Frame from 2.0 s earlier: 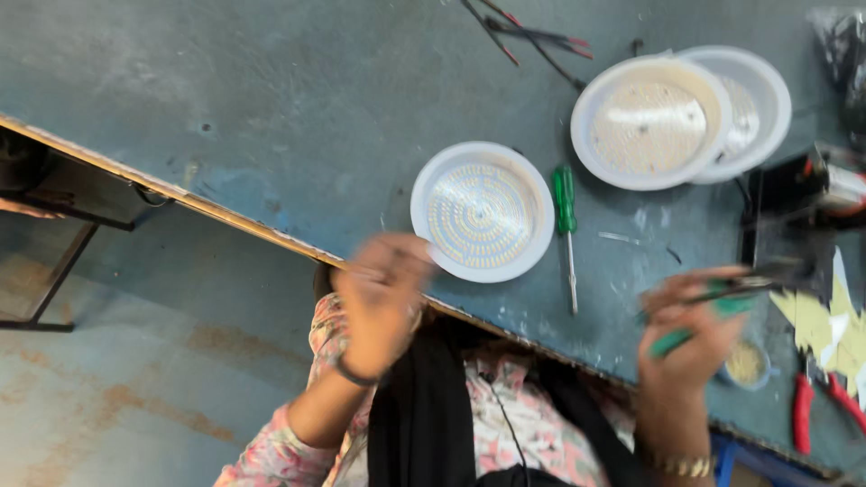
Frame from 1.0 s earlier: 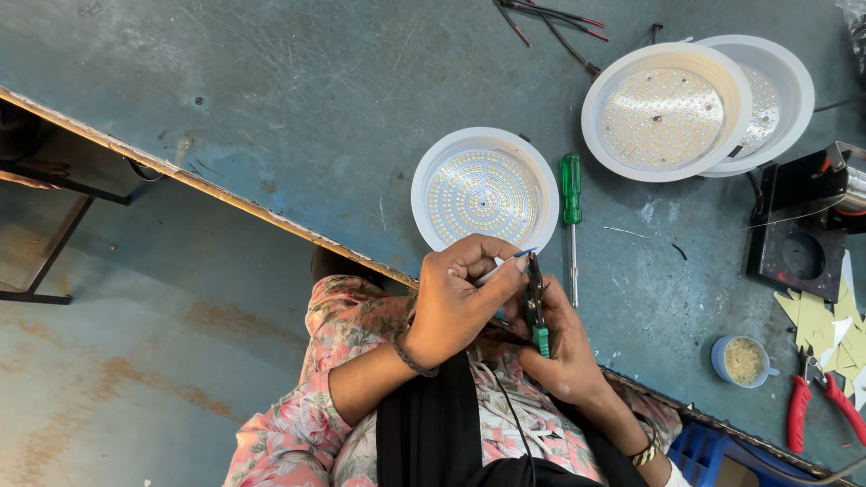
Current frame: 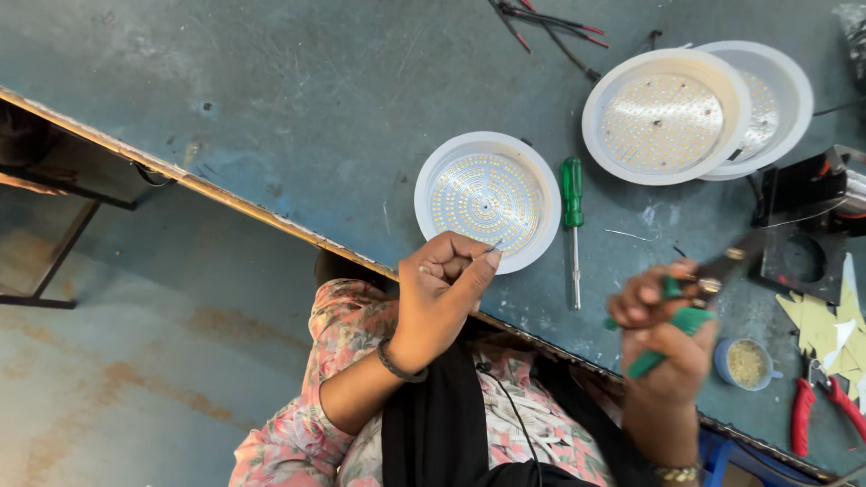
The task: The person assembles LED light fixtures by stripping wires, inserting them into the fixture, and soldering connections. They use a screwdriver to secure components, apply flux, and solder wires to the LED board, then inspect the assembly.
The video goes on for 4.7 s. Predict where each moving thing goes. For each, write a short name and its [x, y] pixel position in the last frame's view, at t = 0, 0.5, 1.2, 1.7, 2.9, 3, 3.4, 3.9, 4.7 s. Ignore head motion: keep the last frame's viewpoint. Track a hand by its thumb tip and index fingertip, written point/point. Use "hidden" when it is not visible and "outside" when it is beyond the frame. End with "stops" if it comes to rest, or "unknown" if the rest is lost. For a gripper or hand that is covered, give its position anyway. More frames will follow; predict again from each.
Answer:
green-handled wire stripper: [687, 300] [460, 89] [361, 95] stops
short white cable with red and blue leads: [476, 264] [455, 270] [444, 227] [708, 288] [629, 261] [629, 273] stops
round white LED fixture with concentric LED rings: [487, 203] [487, 203] [487, 203] [488, 202] [449, 239] [447, 242] [507, 286] [497, 280] [469, 241]
left hand: [486, 257]/[486, 259] [460, 261]/[468, 257] [453, 220]/[462, 218] [513, 304]/[518, 223] [427, 286]/[425, 243] [430, 295]/[426, 257] [469, 338]/[489, 312] [466, 330]/[499, 305] [452, 307]/[447, 282]
right hand: [660, 335]/[682, 284] [433, 133]/[419, 43] [512, 200]/[513, 178] [697, 288]/[697, 269] [600, 237]/[604, 224] [600, 246]/[606, 231] [811, 313]/[814, 305] [754, 397]/[832, 380] [681, 302]/[683, 297]

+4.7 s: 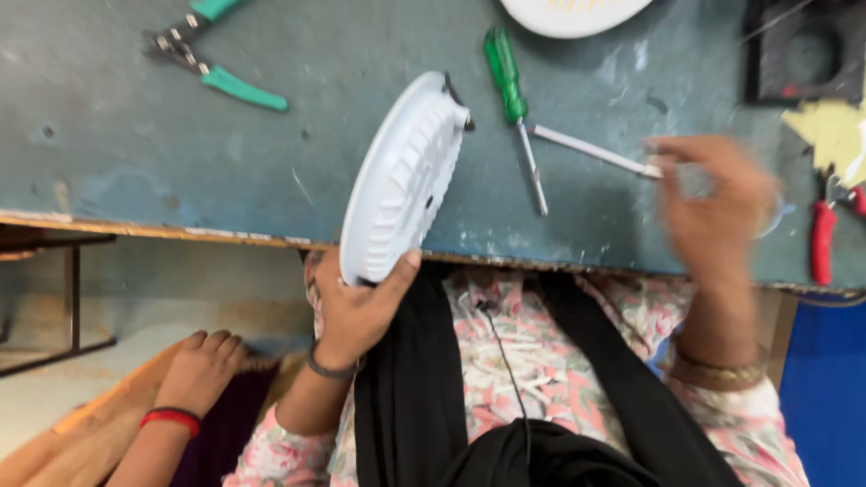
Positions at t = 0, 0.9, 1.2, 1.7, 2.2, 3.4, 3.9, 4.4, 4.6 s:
round white LED fixture with concentric LED rings: [405, 180] [376, 189] [392, 192] [402, 197] [393, 192] [371, 182] [369, 187] [350, 193] [337, 185]
green-handled screwdriver: [518, 119] [538, 214] [536, 234] [534, 236] [517, 234] [504, 233] [501, 221] [478, 238] [475, 208]
left hand: [411, 258]/[399, 232] [398, 258]/[390, 231] [415, 266]/[411, 240] [429, 270]/[423, 247] [418, 272]/[416, 271] [396, 265]/[392, 237] [394, 264]/[387, 239] [372, 260]/[345, 218] [364, 253]/[332, 212]
right hand: [667, 161]/[669, 154] [563, 237]/[540, 192] [573, 271]/[516, 226] [595, 274]/[524, 234] [543, 262]/[502, 226] [515, 249]/[495, 220] [531, 265]/[489, 226] [483, 256]/[451, 217] [515, 244]/[451, 205]

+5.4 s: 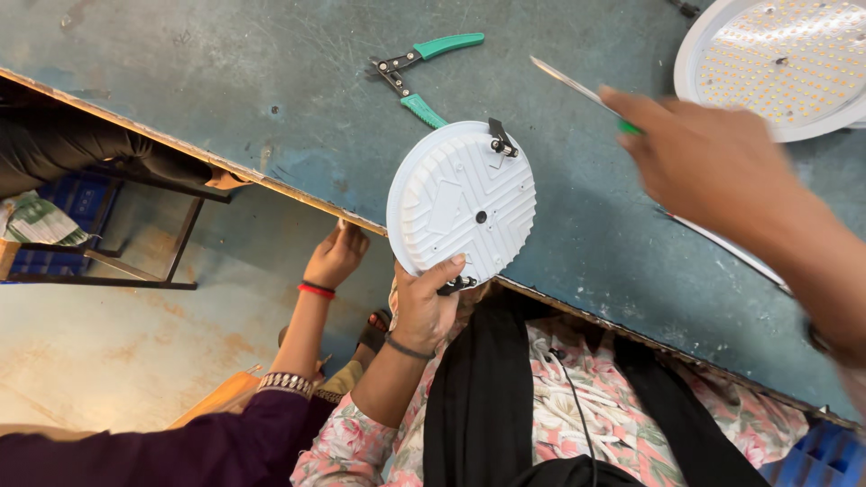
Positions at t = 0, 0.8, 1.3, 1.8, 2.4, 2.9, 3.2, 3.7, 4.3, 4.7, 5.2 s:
short white cable with red and blue leads: [728, 246] [728, 246] [728, 246] [728, 246] [728, 246] [728, 246] [719, 248] [685, 277] [643, 267] [635, 266] [653, 285]
round white LED fixture with concentric LED rings: [461, 204] [428, 206] [427, 211] [426, 211] [467, 210] [473, 211] [511, 213] [554, 213] stops
green-handled screwdriver: [617, 115] [533, 68] stops
left hand: [460, 262]/[438, 215] [434, 259]/[406, 201] [430, 270]/[405, 217] [429, 274]/[395, 222] [468, 274]/[443, 222] [474, 273]/[447, 220] [504, 280]/[485, 229] [544, 279]/[543, 256] [549, 281]/[549, 259] [551, 288]/[552, 263] [544, 283]/[551, 250]

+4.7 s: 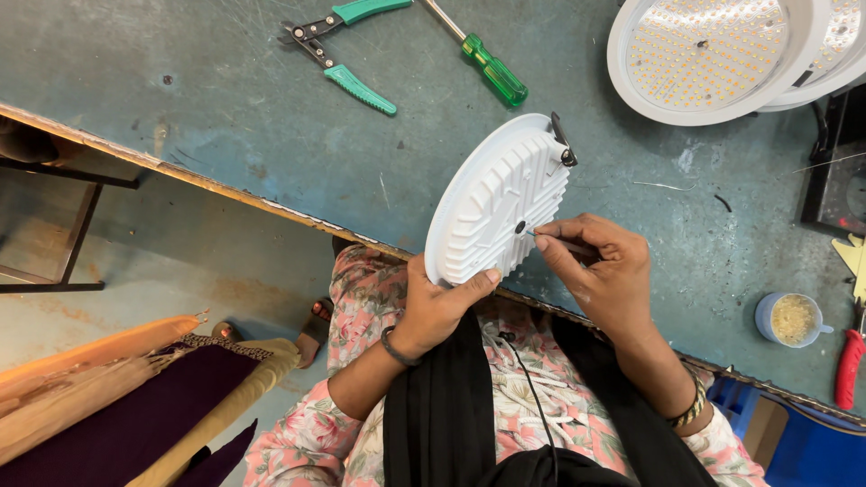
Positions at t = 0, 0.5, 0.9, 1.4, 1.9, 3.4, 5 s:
short white cable with red and blue leads: [571, 248] [587, 265] [613, 290] [691, 311] [684, 307] [665, 327] [582, 270]
round white LED fixture with concentric LED rings: [497, 202] [498, 195] [503, 153] stops
small blue cup of flux: [789, 319] [789, 319] [789, 319] [789, 319] [789, 319] [780, 342] [740, 292]
left hand: [492, 273]/[493, 247] [486, 267]/[491, 235] [562, 270]/[590, 213] [703, 312]/[700, 307] [703, 306]/[696, 310] [695, 332]/[675, 328] [601, 248]/[593, 248]
right hand: [542, 242]/[543, 232] [563, 251]/[562, 242] [619, 263]/[627, 256] [708, 319]/[719, 317] [726, 329]/[778, 333] [704, 344]/outside outside

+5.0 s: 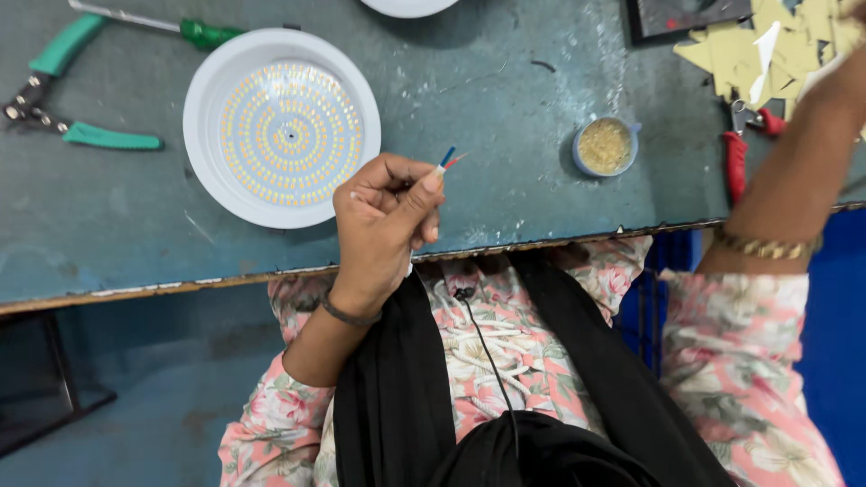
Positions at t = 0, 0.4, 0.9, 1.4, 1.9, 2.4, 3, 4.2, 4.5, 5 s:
short white cable with red and blue leads: [424, 210] [434, 207] [470, 185] [484, 189] [498, 193] [502, 192] [505, 193] [504, 167] stops
blue-handled soldering iron: hidden [754, 143] [697, 135] [666, 139] [665, 135] [666, 136] [676, 135] [671, 137] stops
left hand: [432, 179]/[431, 180] [442, 174]/[444, 180] [484, 164]/[491, 163] [497, 158]/[502, 161] [511, 155]/[518, 160] [516, 149]/[526, 155] [518, 148]/[530, 153] [523, 153]/[525, 148] [525, 153]/[527, 146] [530, 157]/[526, 149]
right hand: outside [807, 120]/[766, 134] [741, 112]/[715, 129] [718, 107]/[684, 123] [717, 104]/[685, 124] [717, 103]/[685, 123] [724, 104]/[694, 124] stops

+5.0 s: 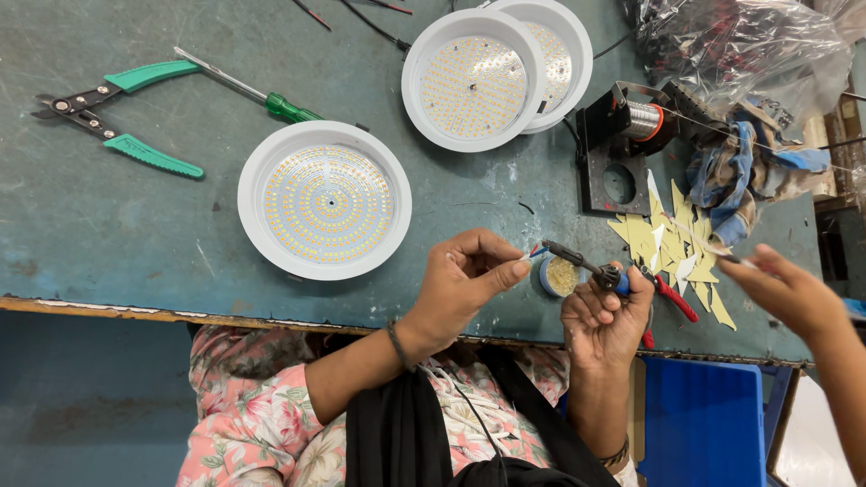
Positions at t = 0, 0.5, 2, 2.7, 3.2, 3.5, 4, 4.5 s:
short white cable with red and blue leads: [498, 271] [499, 272] [506, 272] [417, 292] [395, 295] [418, 293] [460, 269] [437, 305]
blue-handled soldering iron: [608, 277] [607, 277] [613, 274] [730, 279] [743, 208] [729, 183] [741, 183] hidden
left hand: [520, 268]/[516, 262] [523, 268]/[519, 262] [530, 271]/[527, 265] [438, 288]/[433, 279] [411, 290]/[408, 282] [429, 285]/[437, 278] [472, 267]/[472, 261] [436, 259]/[436, 251]
right hand: [637, 268]/[620, 277] [635, 269]/[618, 273] [643, 266]/[627, 274] [747, 277]/[738, 266] [763, 182]/[755, 172] [720, 152]/[734, 141] [466, 299]/[481, 253] [436, 295]/[442, 244]

